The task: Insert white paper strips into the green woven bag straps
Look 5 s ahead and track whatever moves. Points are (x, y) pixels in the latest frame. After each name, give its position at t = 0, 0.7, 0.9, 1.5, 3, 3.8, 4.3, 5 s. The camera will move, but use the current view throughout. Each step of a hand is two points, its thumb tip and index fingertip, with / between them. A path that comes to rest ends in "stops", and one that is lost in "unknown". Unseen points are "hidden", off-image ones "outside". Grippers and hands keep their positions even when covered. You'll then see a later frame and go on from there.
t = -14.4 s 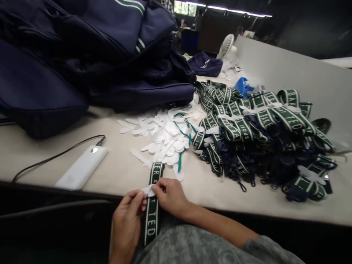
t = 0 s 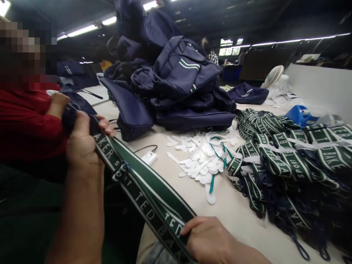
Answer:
green woven lettered strap: (140, 191) (140, 196) (138, 195) (127, 208) (174, 193) (179, 182) (186, 174) (177, 197)
left hand: (77, 115)/(100, 116) (75, 127)/(98, 133) (29, 140)/(85, 153) (27, 141)/(67, 144) (162, 172)/(158, 170) (175, 178)/(176, 172) (191, 184)/(183, 170) (175, 205)/(175, 196)
right hand: outside (181, 225)/(173, 216) (179, 230)/(173, 207) (178, 244)/(187, 245) (177, 202)/(177, 208) (181, 156)/(180, 163) (190, 155)/(187, 160) (180, 173)/(172, 175)

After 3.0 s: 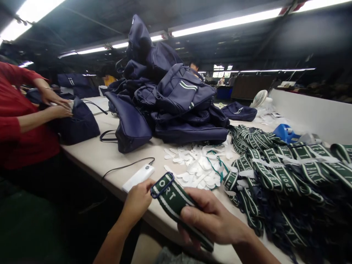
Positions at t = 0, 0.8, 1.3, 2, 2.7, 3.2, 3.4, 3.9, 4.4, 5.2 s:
green woven lettered strap: (176, 205) (178, 196) (185, 188) (176, 213) (152, 205) (149, 206) (146, 206) (174, 196) (176, 200) (173, 189)
white paper strip: (172, 171) (172, 171) (172, 171) (172, 171) (172, 171) (170, 171) (179, 170) (187, 187) (178, 189) (176, 194)
left hand: (163, 185)/(158, 183) (175, 192)/(175, 185) (190, 199)/(182, 183) (174, 222)/(173, 213) (154, 208)/(154, 209) (149, 208)/(152, 210) (149, 208)/(148, 203) (175, 196)/(175, 192) (178, 195)/(177, 191) (172, 200)/(171, 190)
right hand: (182, 211)/(180, 219) (181, 169)/(180, 176) (189, 168)/(186, 173) (180, 186)/(171, 189) (172, 166)/(169, 172) (175, 178)/(176, 175) (178, 168)/(180, 171) (179, 185)/(179, 188) (179, 188)/(179, 190) (176, 193)/(174, 191)

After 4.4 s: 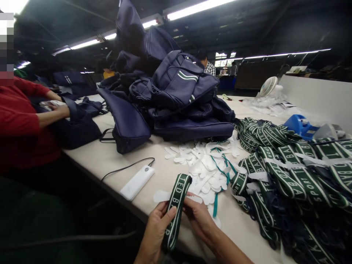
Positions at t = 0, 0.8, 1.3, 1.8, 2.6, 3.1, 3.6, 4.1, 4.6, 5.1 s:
green woven lettered strap: (176, 210) (173, 196) (173, 192) (175, 188) (173, 195) (170, 190) (174, 189) stops
white paper strip: (178, 197) (176, 202) (177, 191) (170, 192) (202, 177) (180, 196) (174, 192) (173, 191) (173, 193) (170, 193)
left hand: (178, 205)/(178, 198) (172, 208)/(171, 196) (174, 208)/(176, 193) (174, 200)/(176, 194) (172, 197)/(173, 185) (180, 197)/(183, 197) (176, 198)/(177, 189) (174, 198)/(175, 189) (174, 199)/(175, 193) (170, 200)/(174, 193)
right hand: (179, 197)/(179, 199) (176, 202)/(175, 198) (175, 197)/(178, 190) (169, 197)/(169, 190) (203, 179)/(204, 178) (182, 192)/(182, 190) (177, 192)/(173, 191) (173, 192)/(170, 196) (174, 192)/(172, 194) (171, 195)/(169, 195)

